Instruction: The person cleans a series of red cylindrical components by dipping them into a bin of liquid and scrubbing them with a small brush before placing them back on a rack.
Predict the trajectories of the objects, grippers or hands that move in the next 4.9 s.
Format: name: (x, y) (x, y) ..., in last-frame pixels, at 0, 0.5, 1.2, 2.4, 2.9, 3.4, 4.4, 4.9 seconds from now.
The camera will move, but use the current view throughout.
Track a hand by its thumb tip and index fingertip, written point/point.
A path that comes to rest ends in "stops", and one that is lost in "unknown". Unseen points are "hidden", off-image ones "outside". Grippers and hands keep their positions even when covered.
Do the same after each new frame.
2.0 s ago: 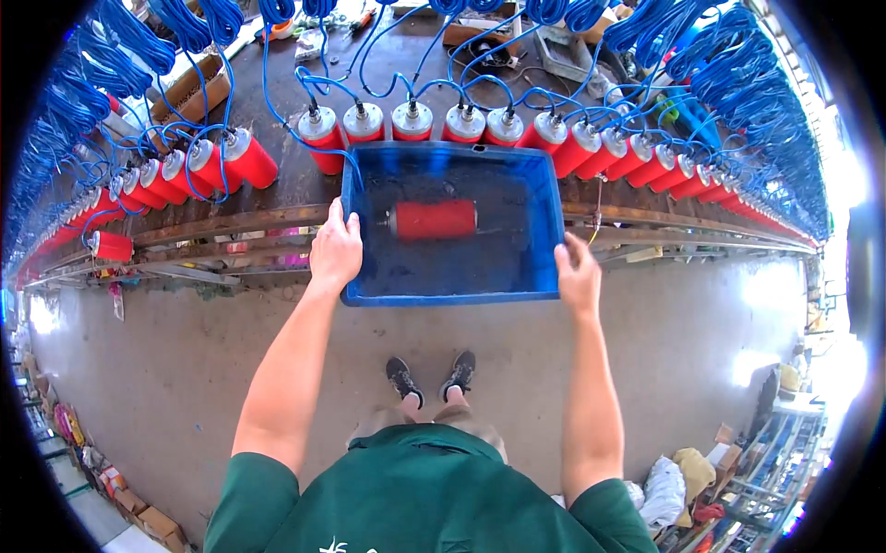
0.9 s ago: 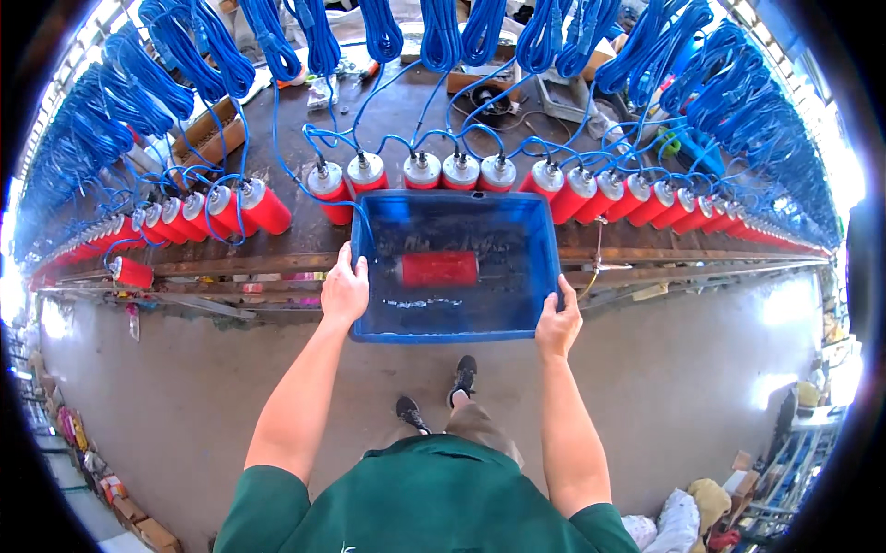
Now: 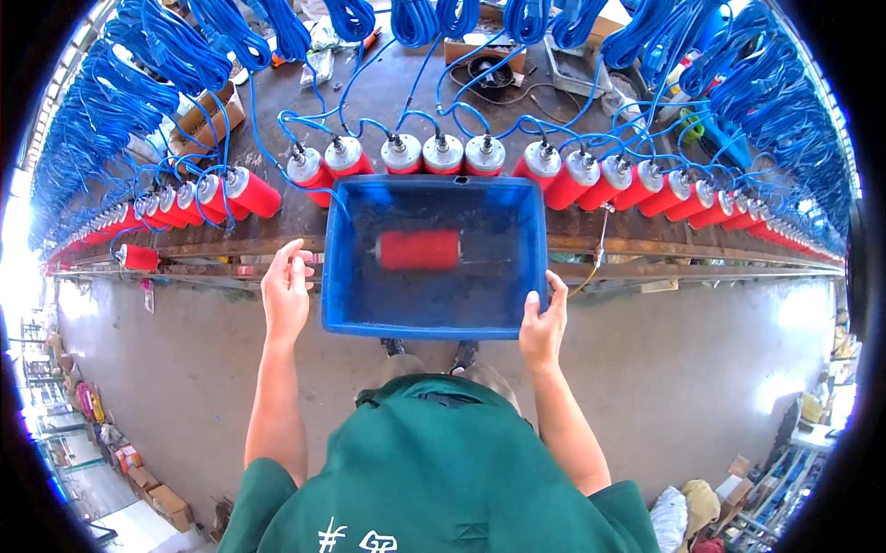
red cylinder with blue cable: (418, 250) (418, 250) (424, 258) (399, 240) (375, 246) (328, 245) (325, 237) (325, 235)
T-shaped metal tube tool: (485, 261) (485, 261) (485, 261) hidden (440, 270) (404, 246) (397, 244) (393, 242)
left hand: (299, 257)/(304, 241) (307, 245)/(312, 231) (413, 277)/(433, 238) (379, 259)/(416, 215) (353, 269)/(396, 220) (329, 271)/(347, 214) (331, 260)/(347, 206) (328, 257)/(344, 204)
right hand: (533, 294)/(547, 274) (541, 294)/(554, 275) (534, 296)/(550, 276) (527, 291)/(544, 273) (527, 293)/(545, 274) (542, 287)/(561, 267) (410, 251)/(411, 222) (413, 226)/(413, 233)

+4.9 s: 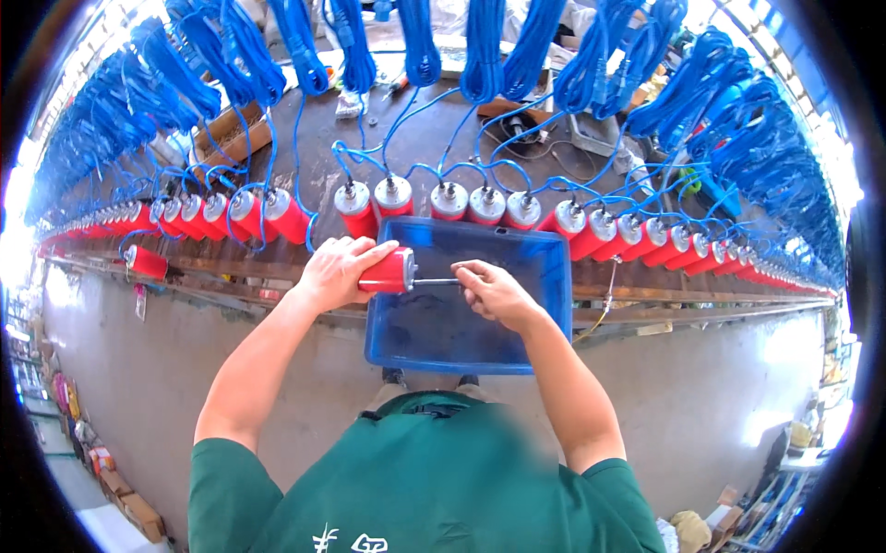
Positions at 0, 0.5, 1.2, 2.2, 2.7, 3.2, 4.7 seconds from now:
blue plastic bin: (468, 296) (468, 296) (468, 296) (468, 296) (468, 296) (468, 296) (487, 302)
red cylinder with blue cable: (374, 270) (379, 273) (380, 273) (381, 275) (380, 275) (372, 266) (310, 225)
T-shaped metal tube tool: (439, 282) (454, 283) (444, 287) (434, 287) (429, 269) (431, 266) hidden
left hand: (370, 290)/(395, 241) (377, 292)/(405, 244) (377, 289)/(407, 247) (374, 291)/(405, 247) (376, 289)/(407, 248) (348, 262)/(349, 265) (338, 222)/(300, 213)
right hand: (460, 269)/(453, 275) (468, 292)/(473, 275) (462, 298)/(459, 281) (436, 297)/(440, 276) (411, 269)/(426, 256) (400, 274)/(410, 266) (569, 290)/(581, 279)

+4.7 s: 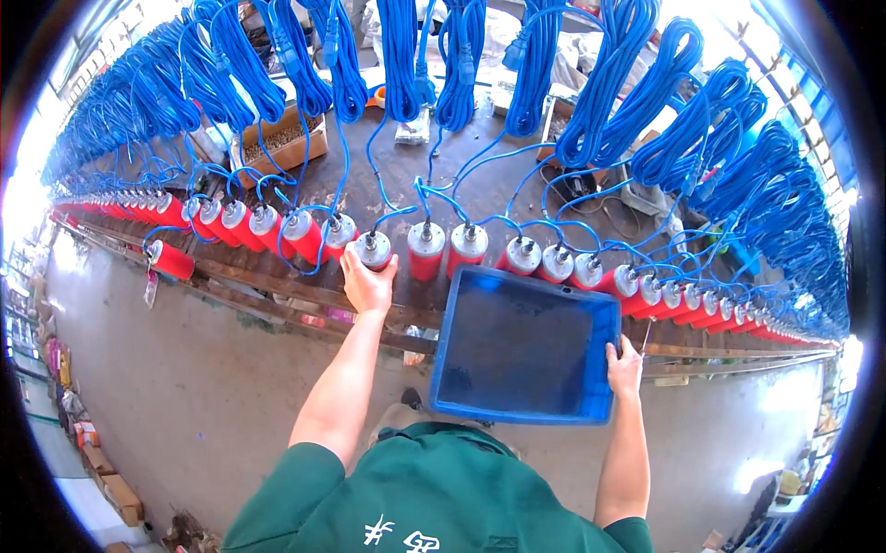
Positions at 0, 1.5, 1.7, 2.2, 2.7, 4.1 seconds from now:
blue plastic bin: (526, 346) (510, 345) (516, 344) (535, 354) (576, 360) (639, 353)
red cylinder with blue cable: (372, 257) (533, 269) stops
T-shaped metal tube tool: hidden hidden hidden (627, 387) (651, 387) (690, 372)
metal air nozzle with yellow hose: (647, 336) (637, 334) (637, 335) (622, 369) (653, 366) (693, 349)
left hand: (397, 256)/(358, 241) (422, 342)/(420, 301) (434, 343)/(431, 296) (449, 358)/(448, 307) (498, 366)/(499, 316) (584, 359)/(581, 316)
right hand: (610, 343)/(621, 333) (623, 347)/(634, 347) (624, 353)/(632, 349) (613, 385)/(617, 387) (640, 381)/(640, 386) (682, 365)/(683, 370)

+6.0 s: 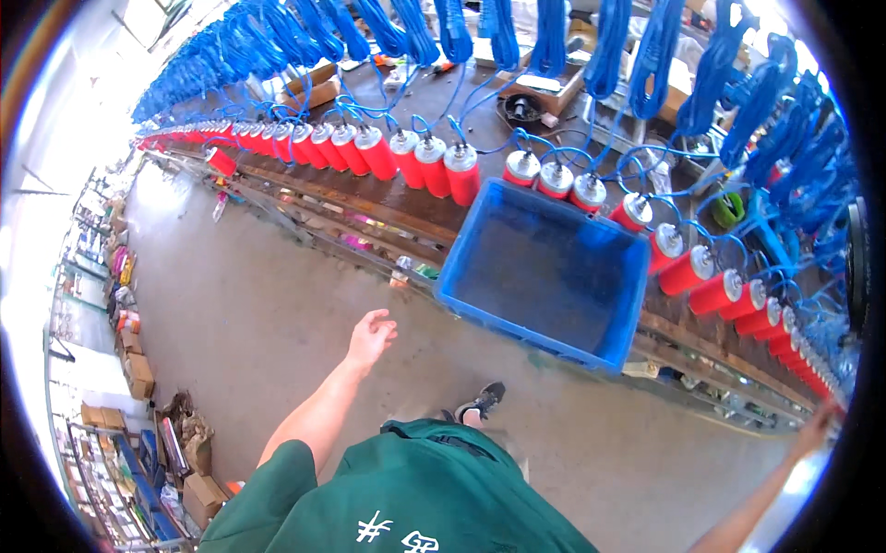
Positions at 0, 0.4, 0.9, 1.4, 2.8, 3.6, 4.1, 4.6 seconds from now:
red cylinder with blue cable: (350, 149) (350, 149) (350, 149) (350, 149) (326, 201) (447, 228) stops
T-shaped metal tube tool: hidden hidden hidden hidden hidden (567, 409) (528, 255) (516, 241)
metal air nozzle with yellow hose: hidden (697, 326) (686, 306) (682, 318) stops
left hand: (390, 325)/(387, 313) (404, 364)/(404, 353) (374, 390)/(371, 383) (346, 270)/(345, 261) (336, 215)/(320, 205) (412, 211)/(428, 223) stops

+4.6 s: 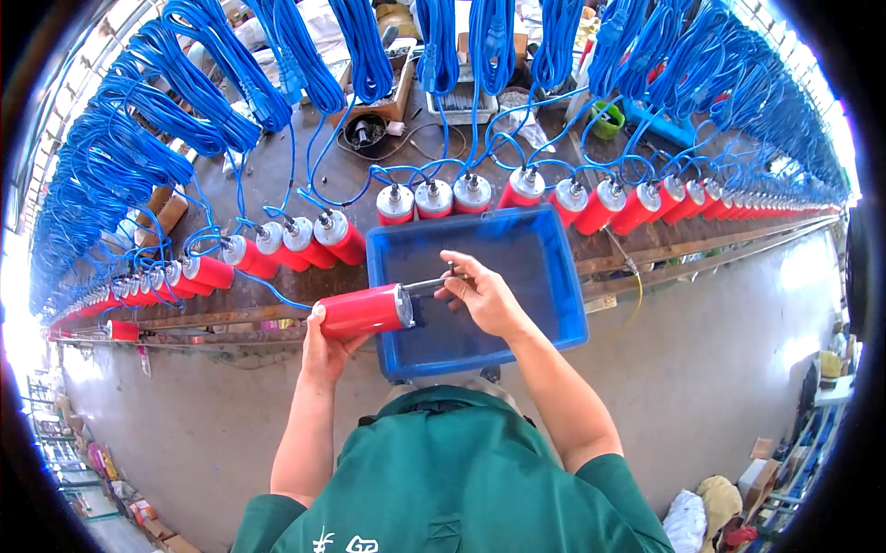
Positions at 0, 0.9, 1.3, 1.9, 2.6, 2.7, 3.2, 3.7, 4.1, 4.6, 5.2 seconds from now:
left hand: (317, 303)/(344, 300) (323, 303)/(345, 295) (326, 302)/(346, 296) (324, 302)/(344, 295) (324, 301)/(343, 295) (323, 301)/(342, 295) (321, 300)/(339, 290) (315, 297)/(333, 291) (314, 298)/(334, 291) (312, 294)/(331, 289) (308, 302)/(326, 294)
right hand: (450, 280)/(444, 264) (467, 268)/(475, 300) (467, 270)/(471, 296) (461, 288)/(456, 271) (452, 282)/(449, 274) (450, 267)/(445, 275) (445, 257)/(457, 294) (445, 264)/(441, 274) (438, 279)/(451, 285) (446, 299)/(445, 260) (591, 245)/(591, 238)

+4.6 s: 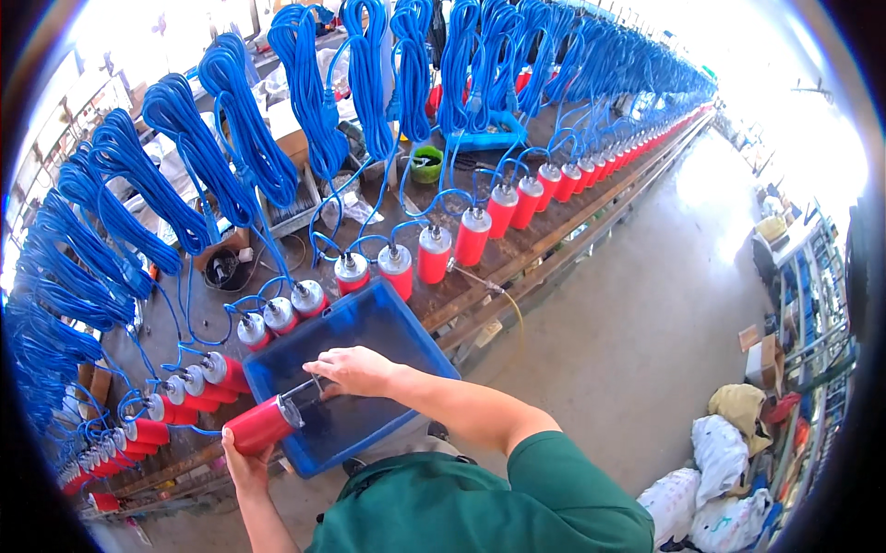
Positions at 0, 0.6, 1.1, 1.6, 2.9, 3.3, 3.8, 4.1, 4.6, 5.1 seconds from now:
red cylinder with blue cable: (262, 424) (263, 428) (261, 429) (268, 425) (270, 425) (269, 428) (232, 445) (300, 414) (330, 385) (327, 385)
T-shaped metal tube tool: (302, 387) (304, 385) (301, 388) (314, 378) (310, 378) (307, 371) (266, 387) (368, 361) (375, 356) (379, 353)
metal air nozzle with yellow hose: (476, 278) (476, 278) (466, 276) (452, 341) (356, 393) (404, 310) (509, 287) (515, 235) (479, 282) (471, 274)
left hand: (223, 428)/(239, 419) (222, 436)/(237, 424) (221, 437)/(235, 424) (231, 431)/(245, 421) (232, 432)/(253, 420) (237, 439)/(251, 426) (217, 461)/(171, 452) (263, 423)/(222, 403) (305, 380)/(286, 382) (308, 405)/(304, 402)
right hand: (323, 396)/(309, 365) (441, 291)/(440, 284) (474, 285)/(479, 281) (447, 323)/(441, 296) (334, 350)/(330, 357) (391, 294)/(388, 278) (498, 284)/(505, 297) (507, 227)/(504, 232) (488, 301)/(490, 294) (487, 299)/(484, 287)

